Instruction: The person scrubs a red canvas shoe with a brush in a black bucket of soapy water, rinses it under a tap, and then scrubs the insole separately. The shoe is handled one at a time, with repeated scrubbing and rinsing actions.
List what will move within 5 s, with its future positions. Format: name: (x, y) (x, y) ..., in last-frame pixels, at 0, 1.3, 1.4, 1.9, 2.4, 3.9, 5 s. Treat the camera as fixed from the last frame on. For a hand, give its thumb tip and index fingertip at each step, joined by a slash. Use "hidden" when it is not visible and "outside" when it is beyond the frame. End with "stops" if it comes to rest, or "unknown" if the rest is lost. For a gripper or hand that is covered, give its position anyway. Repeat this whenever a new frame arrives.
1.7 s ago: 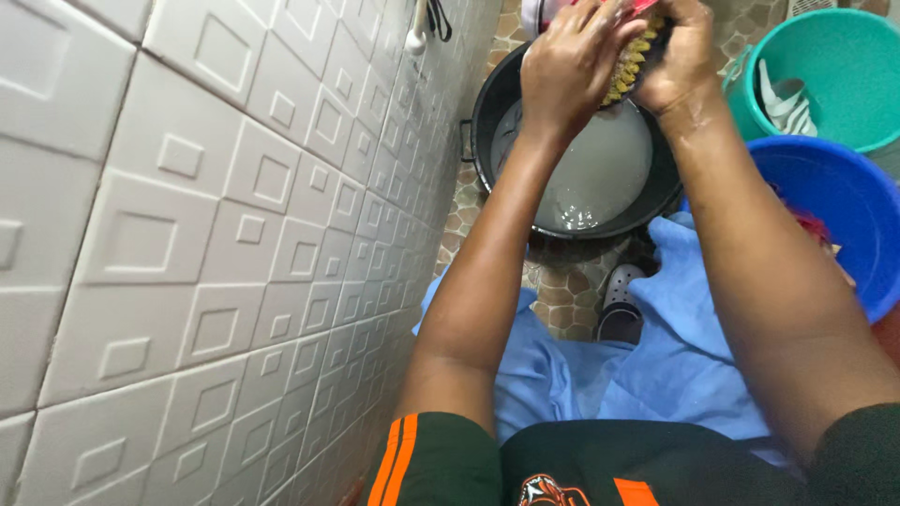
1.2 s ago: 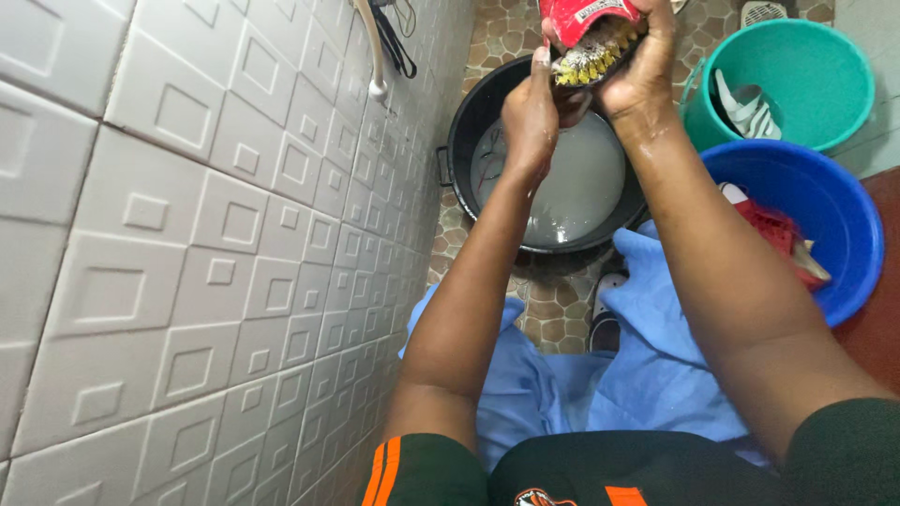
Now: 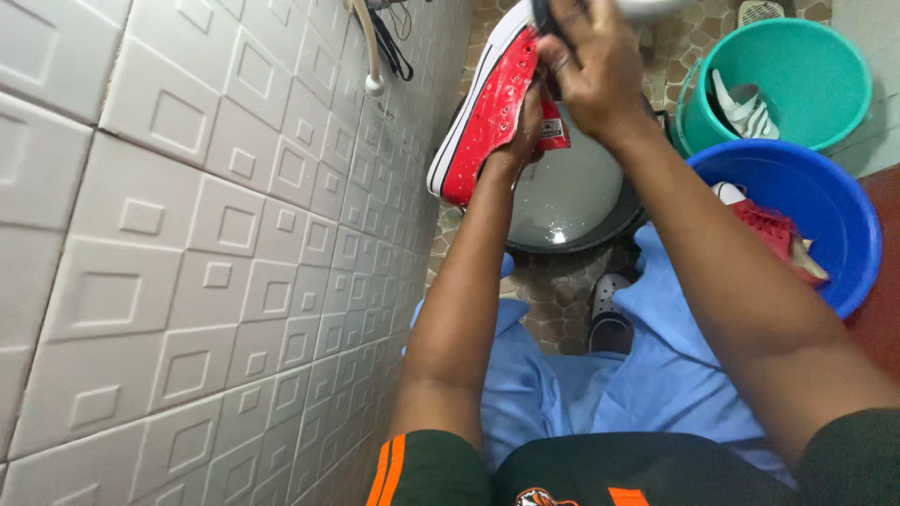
red canvas shoe: (492, 105) (506, 94) (500, 93) (501, 120) (515, 113) (502, 108) (499, 89)
black scrub brush with yellow bristles: (546, 21) (611, 87) (603, 104) (595, 202) (547, 70) (575, 93) (537, 105)
left hand: (533, 70)/(543, 92) (476, 62)/(500, 59) (459, 66)/(485, 63) (456, 93)/(490, 89) (499, 90)/(513, 84) (483, 82)/(499, 82) (499, 85)/(519, 97)
right hand: (539, 50)/(547, 4) (637, 50)/(616, 52) (617, 76)/(598, 81) (601, 162)/(588, 169) (537, 64)/(544, 26) (589, 73)/(561, 67) (535, 115)/(542, 88)

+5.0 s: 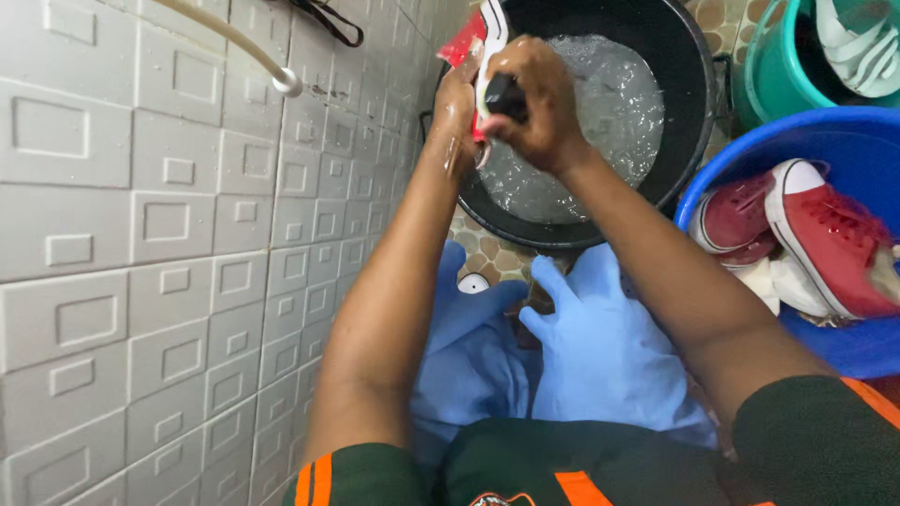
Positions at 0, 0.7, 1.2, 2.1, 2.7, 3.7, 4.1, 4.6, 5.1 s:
red canvas shoe: (478, 49) (511, 57) (495, 45) (505, 59) (494, 32) (509, 64) (506, 88) (507, 102) (522, 70)
black scrub brush with yellow bristles: (502, 96) (610, 190) (543, 33) (554, 3) (491, 122) (548, 46) (566, 23) (567, 2) (615, 98)
left hand: (477, 44)/(505, 57) (482, 53)/(509, 51) (477, 48)/(505, 55) (470, 56)/(500, 64) (451, 40)/(490, 50) (467, 59)/(492, 76) (487, 76)/(503, 91) (485, 72)/(504, 84) (470, 55)/(495, 75)
right hand: (495, 116)/(513, 66) (609, 152)/(618, 156) (555, 30)/outside (534, 19)/outside (470, 157)/(487, 80) (619, 137)/(612, 139) (566, 21)/outside (573, 2)/outside (606, 65)/(614, 73)

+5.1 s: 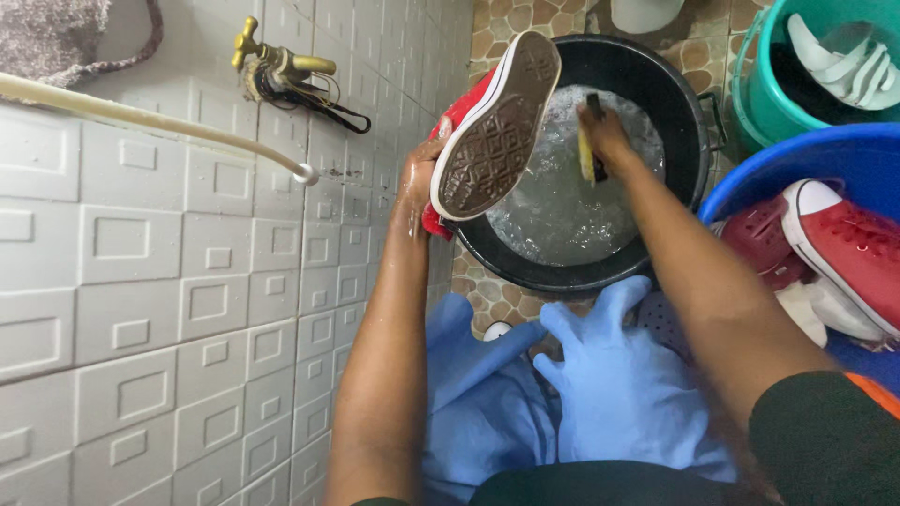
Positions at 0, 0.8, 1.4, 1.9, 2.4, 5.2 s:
red canvas shoe: (492, 129) (488, 141) (469, 128) (456, 114) (475, 92) (428, 151)
black scrub brush with yellow bristles: (592, 138) (524, 94) (503, 103) (558, 240) stops
left hand: (444, 124)/(470, 137) (469, 119)/(489, 127) (441, 116)/(463, 121) (460, 110)/(474, 127) (527, 128)/(522, 122) (346, 103)/(336, 89)
right hand: (579, 110)/(590, 115) (519, 102)/(536, 76) (501, 116)/(525, 72) (561, 181)/(554, 172) (517, 66)/(483, 78) (457, 152)/(444, 104)

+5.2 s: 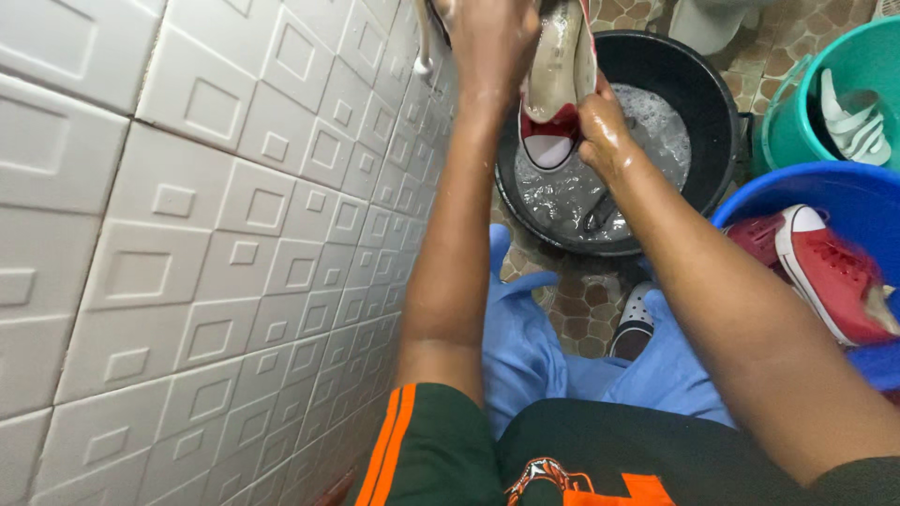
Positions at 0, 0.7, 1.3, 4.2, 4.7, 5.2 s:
red canvas shoe: (554, 82) (568, 88) (584, 52) (532, 81) (546, 67) (568, 39)
left hand: (525, 2)/outside (518, 60)/(541, 73) (573, 74)/(576, 65) unknown
right hand: (566, 96)/(568, 50) (587, 89)/(573, 75) (652, 49)/(628, 20) (529, 114)/(550, 86) (541, 102)/(593, 66) (549, 87)/(623, 25)

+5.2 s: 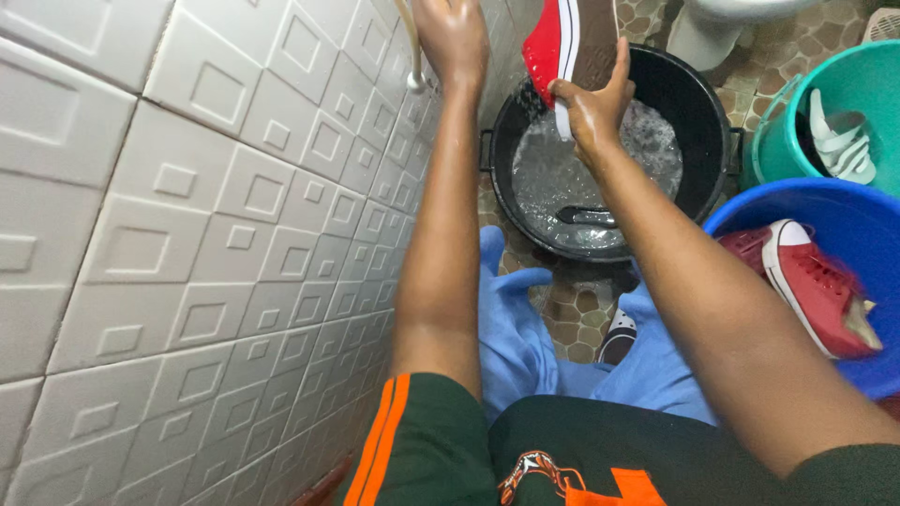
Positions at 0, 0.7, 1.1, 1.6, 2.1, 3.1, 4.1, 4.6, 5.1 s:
red canvas shoe: (574, 49) (565, 51) (556, 50) (559, 36) (555, 29) (546, 49) (536, 34) (524, 63) (526, 57)
left hand: outside (520, 60)/(521, 52) (510, 56)/(511, 46) (514, 47)/(527, 44) (509, 38)/(522, 36) (508, 23)/(517, 18) (483, 31)/(484, 38) (477, 24)/(482, 17) (474, 33)/(477, 29)
right hand: (553, 94)/(627, 38) (553, 88)/(619, 12) (541, 80)/(606, 13) (540, 72)/outside (539, 63)/outside (538, 47)/(588, 25) (567, 11)/(519, 29) (560, 66)/(517, 74) (555, 62)/(513, 58)

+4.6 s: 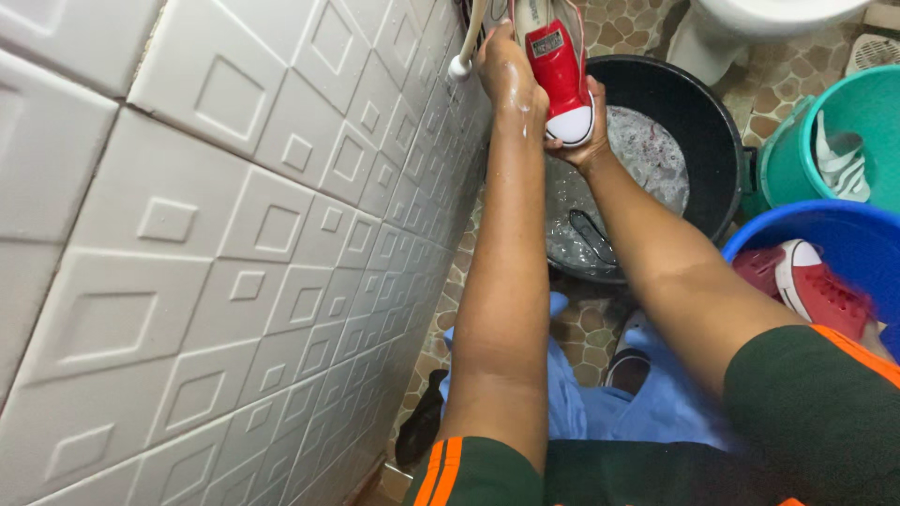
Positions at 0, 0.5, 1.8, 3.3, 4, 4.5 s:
red canvas shoe: (554, 67) (558, 61) (604, 54) (653, 65) (694, 34) (629, 38)
left hand: (506, 22)/(511, 14) (502, 31)/(503, 26) (538, 33)/(542, 38) (541, 64)/(564, 66) (575, 66)/(565, 49) (561, 51)/(556, 39)
right hand: (593, 74)/(544, 79) (590, 70)/(543, 62) (656, 52)/(578, 54) (728, 40)/(699, 43) (789, 2)/(810, 10) (703, 39)/(723, 32)

